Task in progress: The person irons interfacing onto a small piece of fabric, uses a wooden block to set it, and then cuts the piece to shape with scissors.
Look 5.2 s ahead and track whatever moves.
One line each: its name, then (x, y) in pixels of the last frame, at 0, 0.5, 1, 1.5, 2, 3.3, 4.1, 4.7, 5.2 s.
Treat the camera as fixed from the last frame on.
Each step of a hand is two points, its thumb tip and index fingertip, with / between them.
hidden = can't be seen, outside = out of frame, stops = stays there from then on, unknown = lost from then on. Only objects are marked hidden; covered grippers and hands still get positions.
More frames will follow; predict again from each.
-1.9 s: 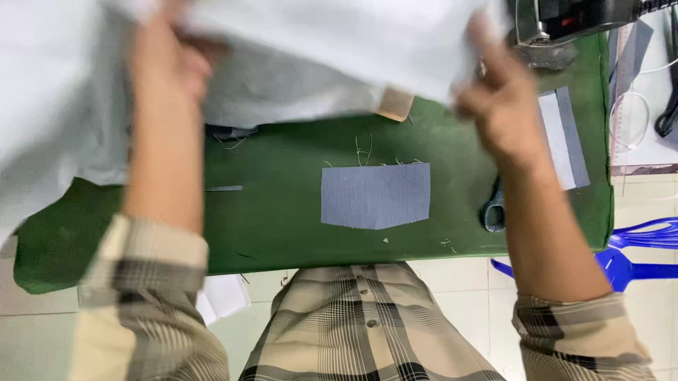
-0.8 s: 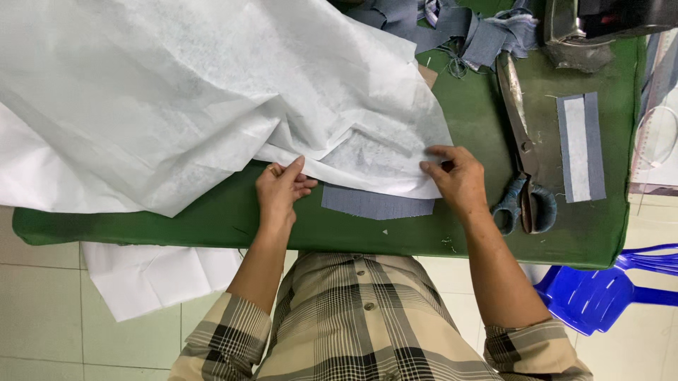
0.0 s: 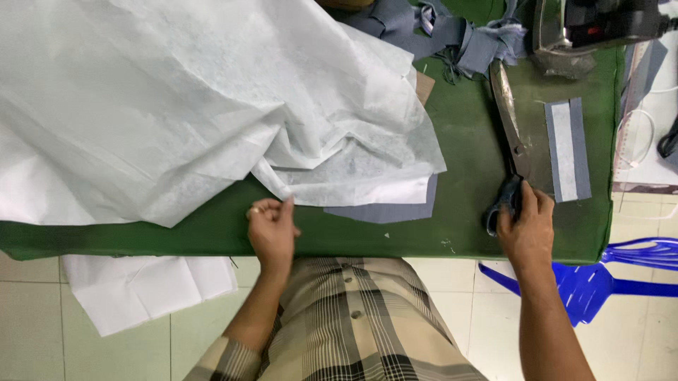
large white interfacing sheet: (201, 106) (231, 129) (296, 132) (302, 127) (295, 126) (201, 107) (182, 43) (84, 120) (84, 120)
small white interfacing strip: hidden hidden hidden hidden hidden (389, 205) (389, 205) (384, 204) (374, 221)
tailor's scissors with blue handles: (514, 151) (521, 164) (536, 217) (499, 198) (470, 194) (351, 307) (375, 293) (494, 146) (494, 146)
left hand: (293, 208)/(285, 215) (406, 215)/(405, 222) (417, 208)/(418, 212) (425, 216)/(422, 216) (423, 222)/(422, 220) (324, 198)/(317, 204) outside/(176, 2) (345, 216)/(337, 208) (362, 226)/(358, 214)
right hand: (504, 214)/(526, 188) (533, 224)/(547, 209) (587, 252)/(555, 235) (556, 224)/(532, 208) (531, 209)/(522, 208) (347, 365)/(346, 345) (386, 351)/(386, 321) (502, 215)/(519, 172) (393, 227)/(396, 219)

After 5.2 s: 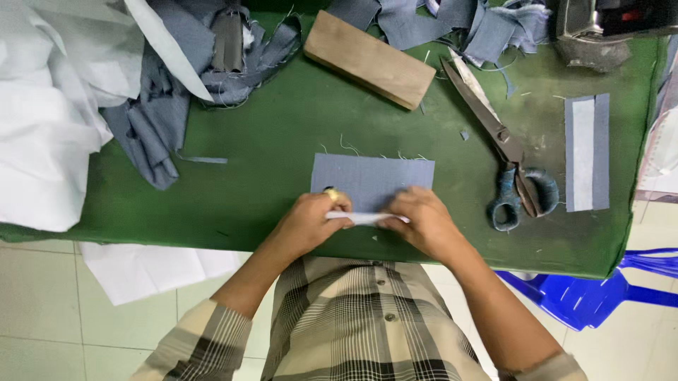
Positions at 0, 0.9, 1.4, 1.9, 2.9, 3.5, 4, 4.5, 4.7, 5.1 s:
small white interfacing strip: (367, 218) (372, 187) (370, 182) (364, 186) stops
black and steel steam iron: (614, 18) (614, 18) (626, 33) (636, 46) (433, 196) (359, 188) (314, 177) (339, 211) (336, 197) (393, 195)
left hand: (349, 225)/(347, 212) (330, 190)/(314, 165) (397, 224)/(393, 198) (362, 237)/(339, 186) (363, 219)/(347, 163) (272, 211)/(233, 183) (276, 218)/(243, 191) (268, 207)/(242, 180) (282, 197)/(257, 165) (360, 229)/(348, 181)
right hand: (383, 229)/(387, 219) (413, 190)/(429, 194) unknown

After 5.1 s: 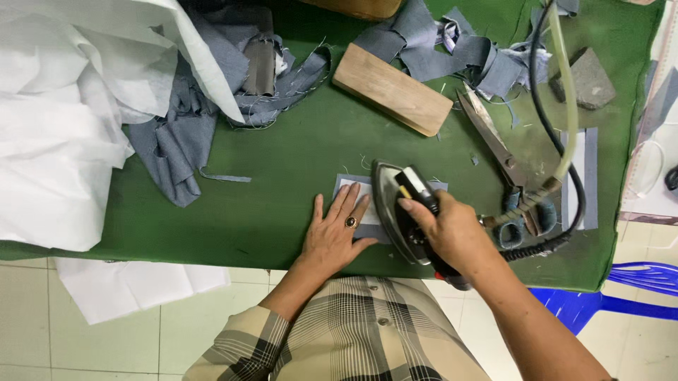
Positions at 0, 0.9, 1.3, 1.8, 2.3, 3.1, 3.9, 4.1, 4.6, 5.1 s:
blue-grey fabric pocket flap: (371, 210) (371, 210) (371, 210) (371, 210) (371, 210) (371, 210) (386, 209) (384, 218) (388, 225) (382, 223)
small white interfacing strip: (366, 202) (366, 202) (366, 202) (366, 202) (366, 202) (366, 202) (393, 205) (391, 213) (390, 230) (381, 227)
black and steel steam iron: (415, 217) (394, 215) (369, 203) (355, 211) (441, 232) (662, 30) (629, 64) stops
wooden block: (392, 89) (393, 91) (305, 134) (264, 172) (328, 205) (379, 197) (268, 121) stops
left hand: (380, 248)/(369, 202) (389, 121)/(411, 85) (315, 162)/(293, 127) (278, 199)/(249, 169) (332, 233)/(346, 201) (378, 223)/(389, 188) (354, 196)/(354, 183) (353, 197)/(346, 201) (350, 220)/(351, 219) (343, 212)/(341, 204)
right hand: (406, 210)/(427, 214) (387, 195)/(404, 223) (356, 179)/(377, 199) (334, 193)/(360, 199) (437, 213)/(451, 231) outside (430, 206)/(431, 184) (433, 211)/(435, 203) (435, 229)/(427, 227) (425, 218)/(434, 211)

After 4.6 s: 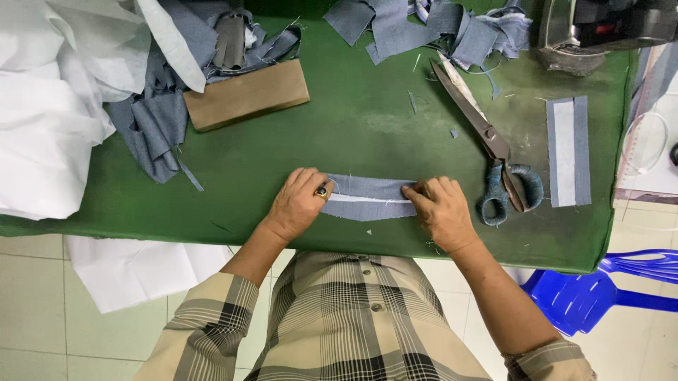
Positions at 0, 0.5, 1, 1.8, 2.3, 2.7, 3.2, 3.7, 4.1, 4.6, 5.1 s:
blue-grey fabric pocket flap: (368, 198) (364, 199) (343, 192) (337, 187) stops
small white interfacing strip: (366, 199) (359, 200) (338, 191) (344, 200) stops
black and steel steam iron: (599, 23) (599, 23) (599, 23) (599, 23) (599, 23) (520, 129) (435, 243) (400, 226) (373, 200) (343, 175) (325, 154)
left hand: (329, 194)/(330, 192) (325, 188)/(322, 180) (320, 148)/(324, 144) (372, 208)/(330, 159) (378, 211)/(331, 156) (377, 210)/(329, 154) (376, 210)/(327, 156) (332, 181)/(325, 158) (322, 181)/(323, 159) (310, 180)/(314, 160) (353, 231)/(356, 222)
right hand: (415, 201)/(407, 199) (407, 192)/(415, 184) (383, 220)/(391, 205) (378, 266)/(378, 224) (579, 59)/(620, 28) unknown

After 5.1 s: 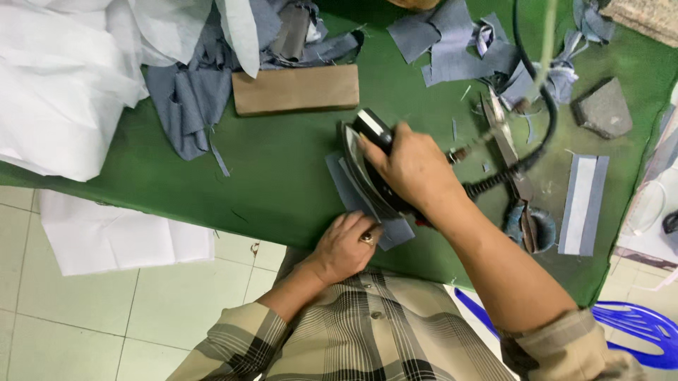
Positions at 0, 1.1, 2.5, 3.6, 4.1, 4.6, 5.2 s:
black and steel steam iron: (379, 167) (400, 204) (434, 274) (659, 169) (653, 66) (642, 81) (642, 81)
wooden block: (296, 90) (293, 93) (371, 168) (388, 202) (392, 200) (389, 203) (421, 210)
left hand: (375, 244)/(380, 235) (302, 113)/(304, 83) (384, 185)/(384, 188) (457, 226)/(452, 172) (459, 223)/(447, 168) (461, 215)/(454, 169) (360, 184)/(367, 149)
right hand: (362, 148)/(396, 154) (384, 192)/(418, 194) (419, 286)/(446, 275) outside outside (640, 83)/(638, 75) (401, 233)/(421, 205)

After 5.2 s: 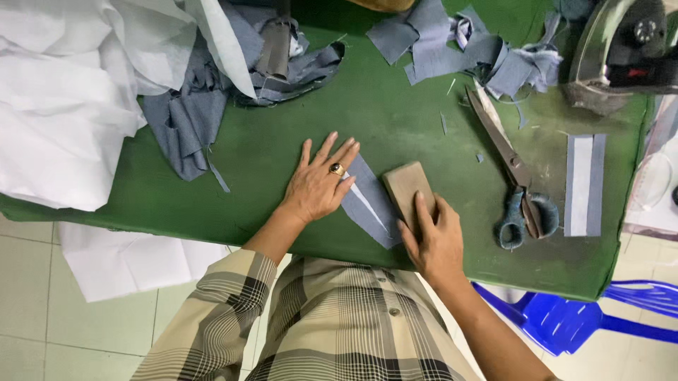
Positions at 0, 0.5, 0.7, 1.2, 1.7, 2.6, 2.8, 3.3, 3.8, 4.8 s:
blue-grey fabric pocket flap: (368, 203) (368, 203) (368, 203) (368, 203) (383, 220) (387, 195) (382, 193) (378, 194) (383, 193) (390, 198)
small white interfacing strip: (362, 198) (362, 198) (362, 198) (362, 198) (381, 215) (383, 200) (377, 199) (373, 198) (376, 198) (390, 199)
tailor's scissors with blue handles: (515, 169) (515, 169) (515, 169) (515, 169) (515, 169) (516, 225) (451, 287) (353, 271) (407, 298) (468, 270)
wooden block: (417, 206) (371, 172) (365, 174) (436, 113) (441, 118) stops
narrow blue-grey fabric offcut: hidden hidden hidden hidden hidden hidden hidden (333, 202) (262, 121) (266, 128)
left hand: (354, 187)/(358, 152) (321, 170)/(310, 130) (311, 183)/(295, 146) (361, 204)/(365, 169) (357, 189)/(357, 184) (336, 198)/(327, 206) (335, 202)/(332, 210) (333, 208)/(332, 214) (304, 168)/(286, 142) (374, 198)/(367, 176)
right hand: (400, 231)/(416, 201) (360, 195)/(372, 165) (355, 190)/(362, 160) (425, 151)/(443, 125) (409, 241)/(416, 234) (494, 275)/(513, 267) (456, 356)/(451, 353) (351, 327)/(352, 309) (405, 366)/(399, 345) (459, 322)/(454, 307)

